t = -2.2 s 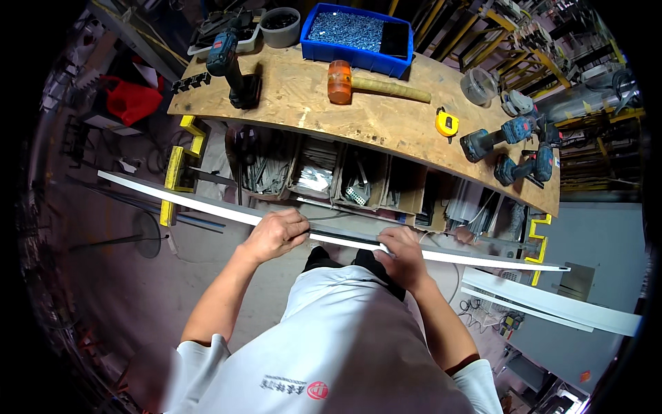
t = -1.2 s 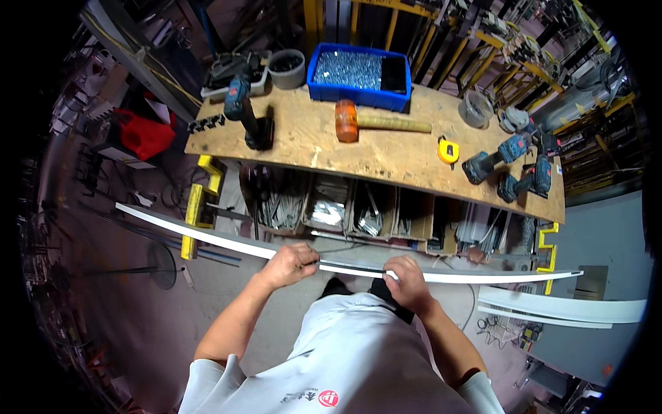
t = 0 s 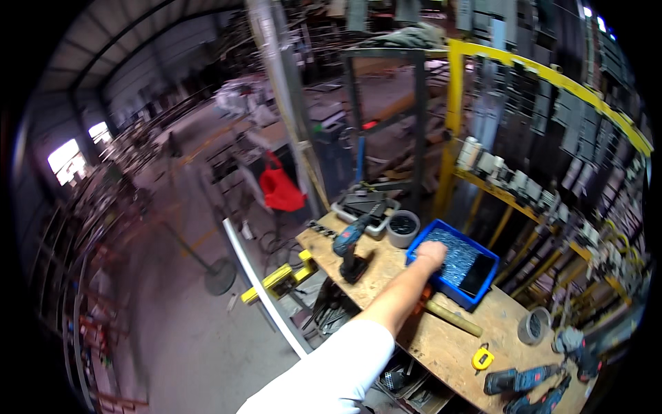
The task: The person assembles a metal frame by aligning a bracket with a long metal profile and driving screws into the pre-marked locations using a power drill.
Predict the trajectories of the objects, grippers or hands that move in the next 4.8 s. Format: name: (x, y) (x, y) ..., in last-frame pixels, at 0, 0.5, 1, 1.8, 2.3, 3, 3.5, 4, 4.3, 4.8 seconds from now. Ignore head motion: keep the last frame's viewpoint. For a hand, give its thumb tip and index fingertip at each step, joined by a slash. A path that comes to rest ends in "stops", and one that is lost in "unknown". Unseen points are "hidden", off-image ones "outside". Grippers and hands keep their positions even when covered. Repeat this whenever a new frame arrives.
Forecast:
long white metal profile: (284, 326) (284, 326) (284, 326) (284, 326) (284, 326) (284, 326) (358, 413) stops
cordless drill with yellow bit: (540, 401) hidden hidden outside outside outside outside outside outside outside
left hand: (432, 253)/(432, 255) (449, 274)/(445, 278) outside (330, 407)/(333, 411) (335, 413)/outside outside (347, 413)/(356, 410) stops
right hand: outside (514, 410)/(531, 408) (538, 407)/(545, 409) outside outside outside outside outside outside outside

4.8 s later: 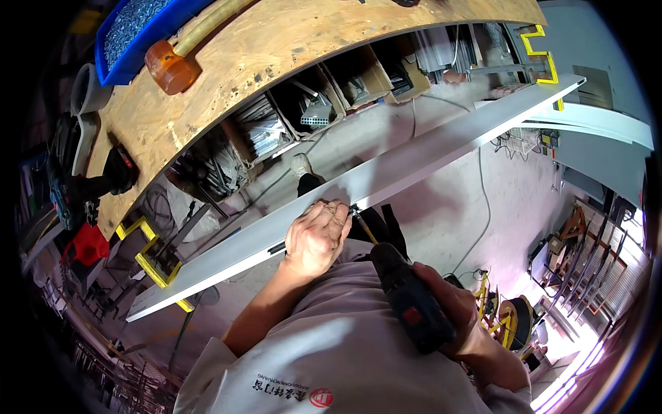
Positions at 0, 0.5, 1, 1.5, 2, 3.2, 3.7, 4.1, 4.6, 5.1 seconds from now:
long white metal profile: (346, 197) (353, 192) (355, 193) (353, 200) (352, 200) (336, 197) (322, 203) (321, 205) (184, 291) (184, 291)
cordless drill with yellow bit: (412, 302) (399, 308) (387, 315) (384, 304) (383, 302) (434, 321) (448, 305) (445, 306) hidden hidden
left hand: (347, 219)/(345, 207) (346, 220)/(345, 207) (346, 227)/(345, 211) (346, 228)/(344, 214) (346, 225)/(344, 212) (330, 232)/(320, 210) (273, 250)/(269, 242) (278, 252)/(273, 247) (166, 20)/(163, 27) (157, 13)/(164, 13)
right hand: (409, 317)/(421, 263) (411, 323)/(406, 263) (403, 329)/(390, 270) (411, 319)/(389, 265) (410, 319)/(386, 267) (432, 348)/(438, 274) (438, 333)/(459, 268) (433, 330)/(457, 269) (375, 282)/(383, 198) (258, 238)/(235, 147)

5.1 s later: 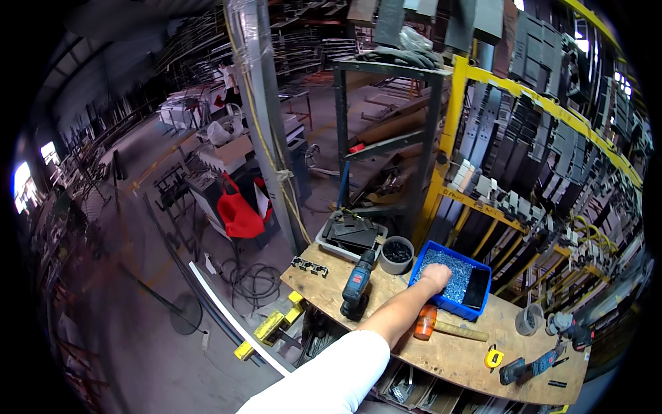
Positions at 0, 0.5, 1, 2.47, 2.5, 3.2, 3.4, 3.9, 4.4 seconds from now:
long white metal profile: (274, 362) (274, 362) (274, 362) (274, 362) (274, 362) outside outside stops
left hand: (441, 277)/(440, 279) (476, 301)/(473, 303) outside outside outside stops
right hand: outside/(441, 393) outside/(423, 394) outside outside outside outside outside outside outside

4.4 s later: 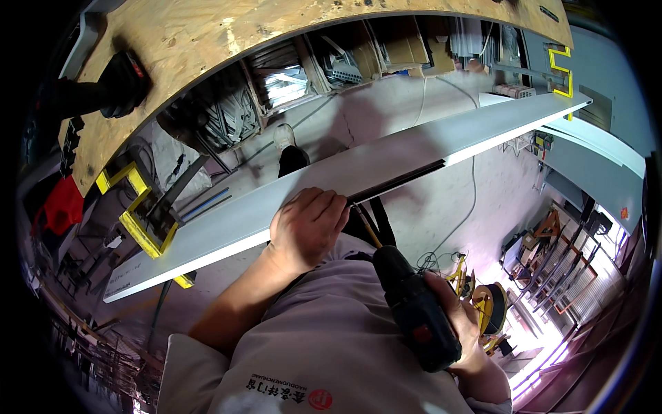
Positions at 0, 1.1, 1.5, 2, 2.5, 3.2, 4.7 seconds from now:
long white metal profile: (372, 174) (372, 180) (370, 181) (369, 185) (372, 192) (380, 167) (506, 100)
cordless drill with yellow bit: (419, 310) (399, 320) (397, 321) (395, 317) (395, 310) (428, 326) outside
black strip bracket: (396, 181) (397, 190) (397, 191) (396, 193) (400, 199) (391, 182) hidden
left hand: (345, 212)/(342, 199) (340, 216)/(340, 202) (340, 217)/(341, 203) (340, 216)/(340, 202) (341, 220)/(342, 204) (342, 211)/(342, 205) (311, 172)/(308, 166)
right hand: (412, 317)/(430, 273) (410, 336)/(407, 282) (409, 332)/(406, 284) (414, 325)/(405, 282) (414, 319)/(404, 279) (415, 321)/(412, 253) outside

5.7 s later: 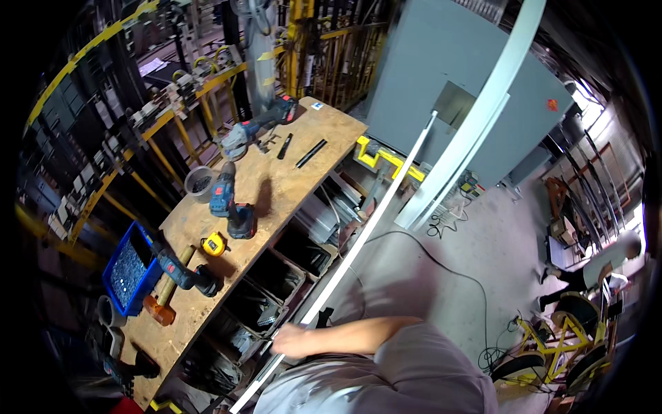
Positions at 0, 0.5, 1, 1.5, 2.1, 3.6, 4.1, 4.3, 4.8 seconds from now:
long white metal profile: (316, 308) (313, 334) (316, 315) (318, 303) (318, 303) (253, 395) (253, 380) outside outside
black strip bracket: (311, 153) (311, 153) (311, 153) (305, 160) (293, 183) outside outside outside outside
left hand: outside/(223, 403) (245, 413)/(237, 409) outside/(235, 413) outside outside outside outside outside outside
right hand: (286, 351)/(287, 350) (353, 289)/(343, 285) (319, 183)/(320, 181) (302, 168)/(300, 167) (294, 185)/(289, 180) outside outside outside outside

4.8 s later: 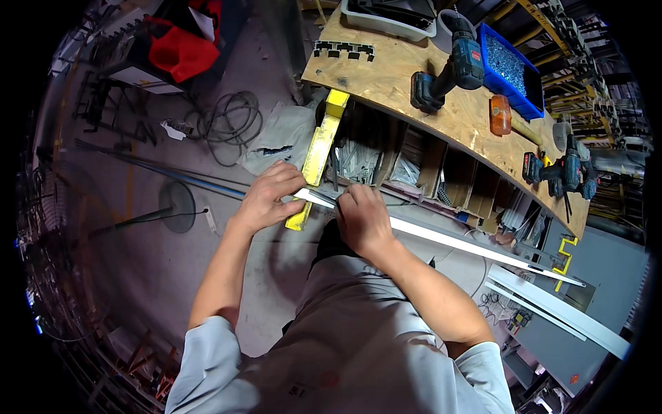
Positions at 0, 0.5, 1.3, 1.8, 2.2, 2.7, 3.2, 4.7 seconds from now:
long white metal profile: (434, 234) (439, 236) (490, 247) (477, 302) stops
black strip bracket: (329, 200) (343, 204) (346, 207) (339, 201) stops
left hand: (302, 204)/(303, 184) (302, 200)/(304, 190) (300, 202)/(303, 188) (361, 270)/(358, 255) (391, 288)/(383, 287) (424, 280)/(415, 277) (454, 233)/(448, 238) (449, 260)/(452, 265)
right hand: (346, 210)/(345, 208) (368, 218)/(372, 202) (382, 227)/(388, 210) (500, 77)/(506, 73) (482, 65)/(489, 60) (481, 51)/(486, 50) (480, 163)/(476, 162) (540, 156)/(542, 154)

